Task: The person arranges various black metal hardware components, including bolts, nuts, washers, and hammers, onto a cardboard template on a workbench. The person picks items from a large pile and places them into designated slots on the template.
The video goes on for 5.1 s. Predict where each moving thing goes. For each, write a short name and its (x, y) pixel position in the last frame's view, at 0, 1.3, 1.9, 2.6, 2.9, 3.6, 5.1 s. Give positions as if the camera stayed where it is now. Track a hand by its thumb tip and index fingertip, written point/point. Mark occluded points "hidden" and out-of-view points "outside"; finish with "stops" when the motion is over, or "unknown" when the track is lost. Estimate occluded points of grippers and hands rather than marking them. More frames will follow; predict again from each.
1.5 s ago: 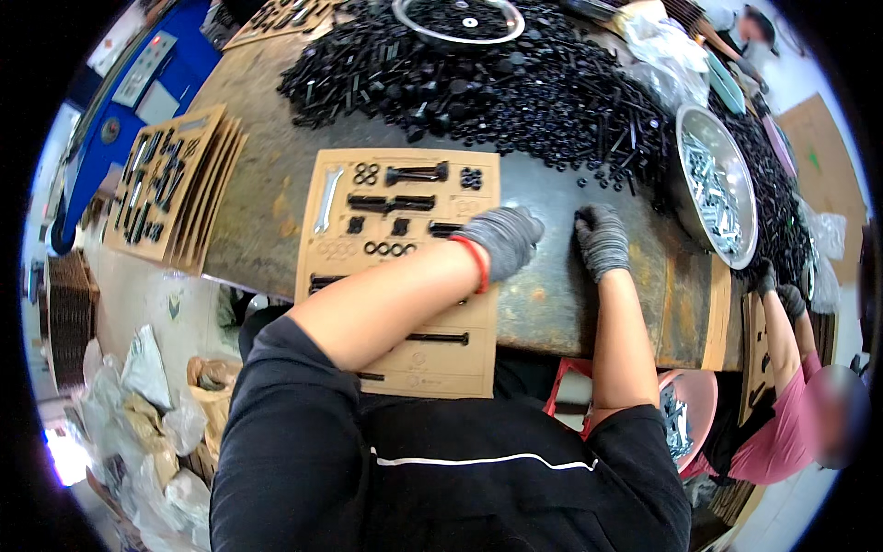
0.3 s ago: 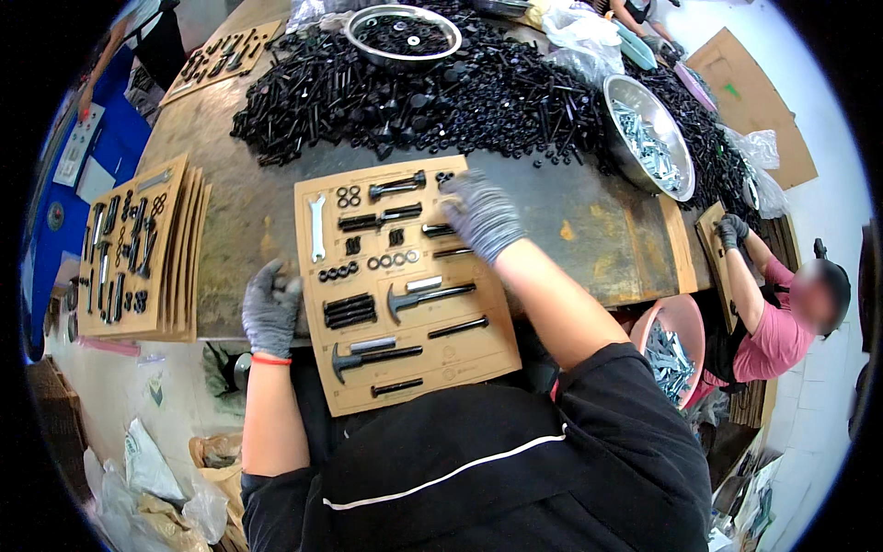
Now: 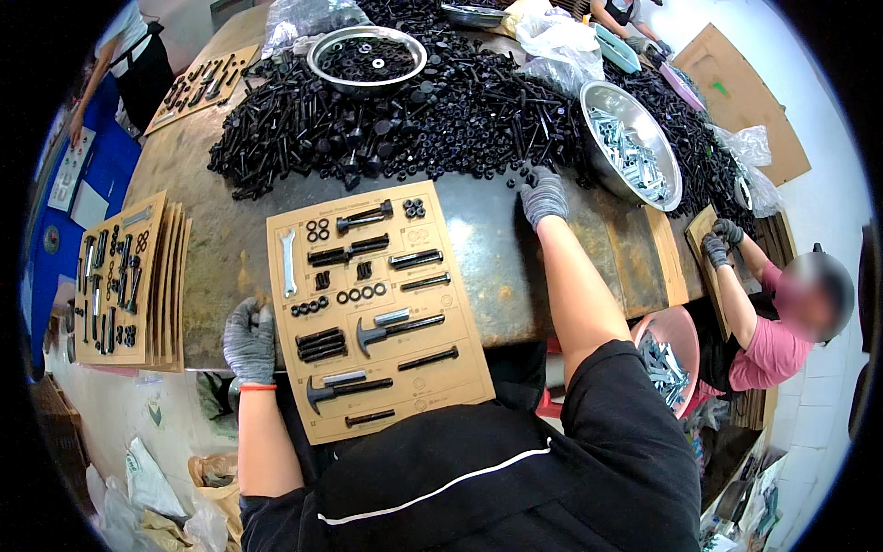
black hex nut: hidden hidden hidden hidden (443, 279) (422, 311) (422, 311)
black hex nut: hidden hidden hidden hidden hidden (458, 309) (92, 290)
left hand: (264, 312)/(252, 304) (255, 313)/(250, 311) (252, 316)/(247, 313) (262, 310)/(254, 304) (259, 311)/(253, 307) (259, 310)/(251, 306) (267, 312)/(280, 304)
right hand: (521, 187)/(532, 172) (519, 171)/(527, 166) (500, 177)/(505, 165) (501, 206)/(503, 197) (459, 278)/(458, 268) (460, 315)/(459, 304) (455, 285)/(458, 266)

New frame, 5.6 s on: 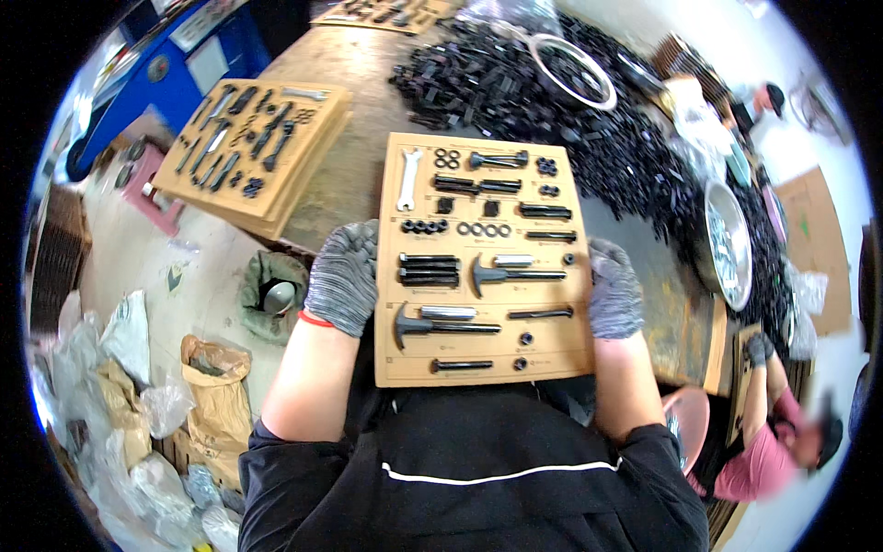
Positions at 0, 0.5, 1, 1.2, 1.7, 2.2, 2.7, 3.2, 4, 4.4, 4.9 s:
cardboard hardware template: (483, 255) (364, 168) (255, 136) (251, 140) (251, 120) stops
cardboard hardware template: hidden hidden hidden hidden hidden (760, 364) (760, 364) (760, 364) (710, 390) (666, 373) (563, 314)
left hand: (352, 225)/(372, 224) (244, 210)/(264, 187) (179, 192)/(193, 175) (186, 196)/(197, 180) (190, 218)/(190, 211) (431, 255)/(420, 211) (420, 251)/(413, 210) (405, 237)/(405, 202) (519, 254)/(510, 208) (537, 278)/(548, 234) (487, 390)/(486, 390)
right hand: (590, 261)/(593, 242) (491, 103)/(488, 98) (325, 63)/(327, 62) (308, 73)/(309, 73) (370, 102)/(372, 90) (562, 303)/(574, 290) (573, 325)/(585, 313) (671, 459)/(678, 464) (657, 459)/(659, 436) (627, 475)/(622, 445) (564, 438)/(555, 410)

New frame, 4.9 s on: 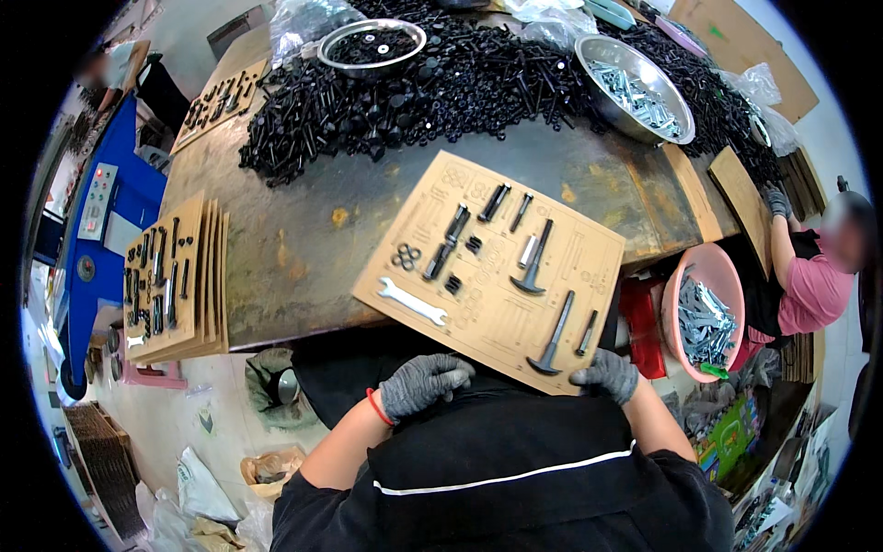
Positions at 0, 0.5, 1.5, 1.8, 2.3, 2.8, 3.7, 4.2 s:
cardboard hardware template: (494, 268) (438, 271) (429, 265) stops
black knob bolt: hidden hidden (373, 133) (406, 181) stops
black knob bolt: hidden hidden (448, 112) (444, 157) (423, 163) (422, 171) stops
left hand: (464, 377)/(469, 375) (376, 339)/(385, 342) (380, 148)/(369, 146) (395, 206)/(391, 189) (397, 207)/(386, 192) (393, 198)/(385, 183) (330, 219)/(325, 229) (332, 223)/(323, 234)
right hand: (572, 381)/(555, 355) (518, 399)/(502, 386) (443, 124)/(446, 111) (460, 171)/(461, 162) (443, 177)/(441, 166) (439, 184)/(434, 167) (409, 36)/(407, 38) (387, 51)/(385, 49)

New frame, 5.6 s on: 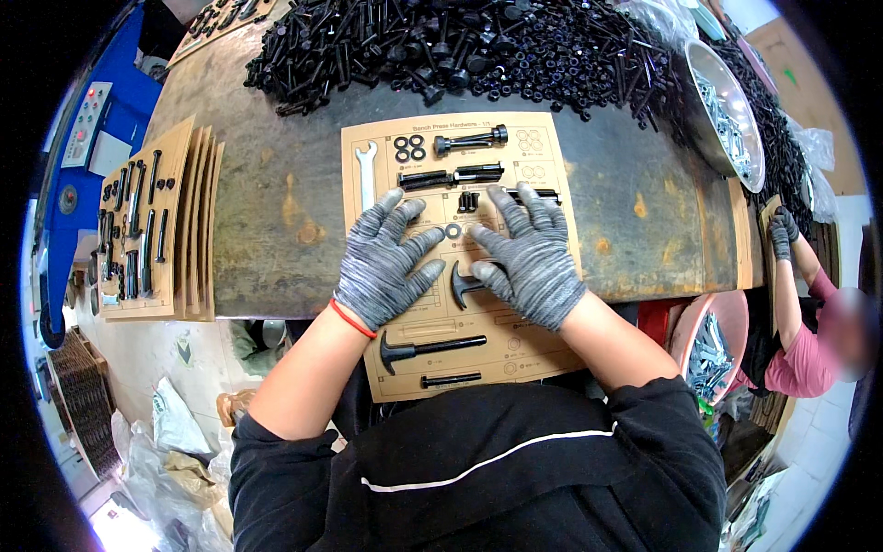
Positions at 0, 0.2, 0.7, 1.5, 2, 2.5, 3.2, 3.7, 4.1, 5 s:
black hex bolts: hidden hidden hidden hidden hidden hidden (292, 106) (315, 103) (310, 96) (272, 247)
left hand: (432, 266)/(430, 236) (438, 271)/(439, 232) (445, 276)/(439, 226) (439, 273)/(432, 225) (436, 266)/(431, 221) (307, 115)/(291, 87) (301, 104)/(281, 113) (331, 112)/(305, 112) (326, 96)/(300, 106) (290, 255)/(263, 230)
right hand: (472, 272)/(474, 228) (473, 271)/(475, 228) (510, 30)/(509, 13) (504, 203)/(506, 201) (492, 229)/(499, 219) (601, 225)/(604, 220) (599, 224)/(602, 222) (600, 222)/(602, 222) (598, 221)/(601, 221) (553, 180)/(552, 173)

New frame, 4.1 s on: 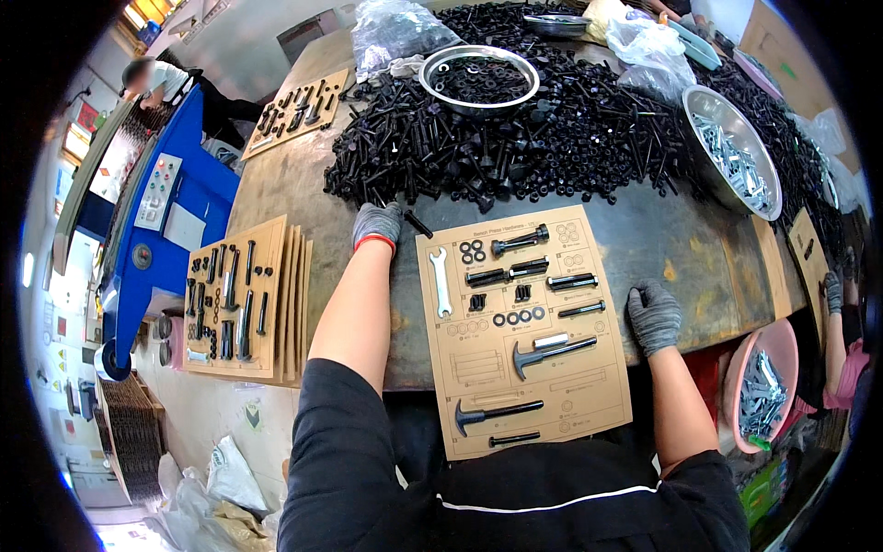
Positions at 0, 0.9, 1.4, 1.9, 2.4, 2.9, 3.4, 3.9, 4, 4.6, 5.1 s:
black hex bolts: (384, 206) (361, 332) (358, 327) (353, 345) (468, 361) (455, 359) (476, 357) stops
black hex bolts: hidden (395, 310) (390, 314) (395, 289) (494, 368) (478, 371) stops
silver metal sleeve: hidden hidden hidden hidden hidden hidden hidden hidden hidden (719, 134) (649, 165)
left hand: (396, 204)/(375, 212) (375, 339)/(351, 318) (369, 333)/(365, 328) (360, 360)/(351, 358) (466, 379)/(459, 358) (460, 390)/(442, 353) (463, 378)/(459, 343) (397, 337)/(384, 320) (393, 337)/(382, 322) (388, 345)/(379, 336) (403, 335)/(391, 328)
right hand: (635, 291)/(638, 291) (588, 265)/(588, 258) (390, 314)/(393, 304) (412, 297)/(410, 284) (514, 371)/(515, 362) (507, 373)/(506, 344) (508, 372)/(510, 349) (693, 230)/(707, 203) (721, 194)/(731, 174) (715, 147)/(714, 136) (657, 165)/(653, 165)

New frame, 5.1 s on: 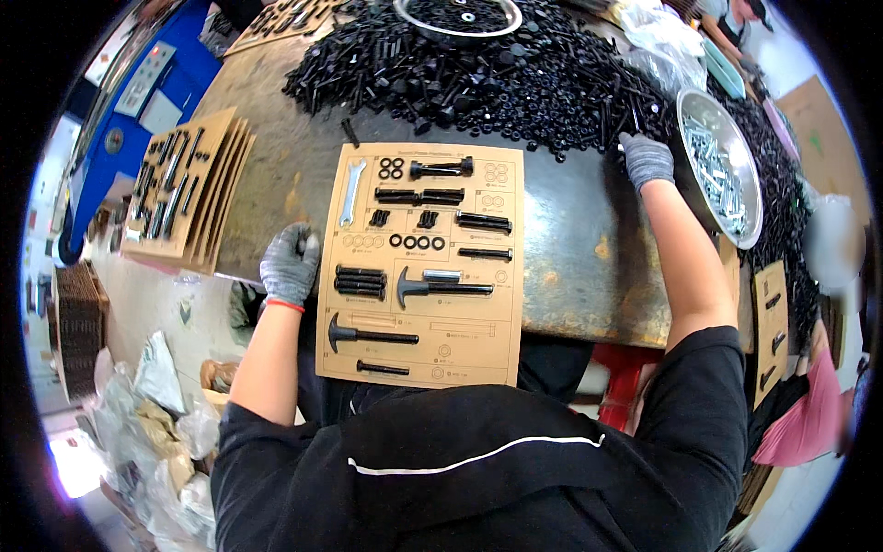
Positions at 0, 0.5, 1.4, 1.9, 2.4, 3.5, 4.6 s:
silver metal sleeve: (624, 144) (516, 252) (372, 314) (379, 320) stops
long black bolt: hidden (507, 254) (468, 328) stops
handful of black nuts: hidden hidden hidden hidden hidden (548, 209) (528, 224)
handful of black nuts: hidden hidden hidden hidden (552, 132) (571, 211) (560, 227)
left hand: (313, 238)/(305, 229) (319, 237)/(311, 227) (324, 235)/(317, 226) (322, 242)/(314, 231) (313, 243)/(309, 234) (544, 224)/(541, 206) (527, 239)/(528, 218)
right hand: (633, 147)/(629, 147) (519, 266)/(520, 250) (385, 319)/(390, 305) (421, 264)/(434, 245) (531, 139)/(553, 127) (568, 221)/(572, 205) (559, 237)/(558, 220)

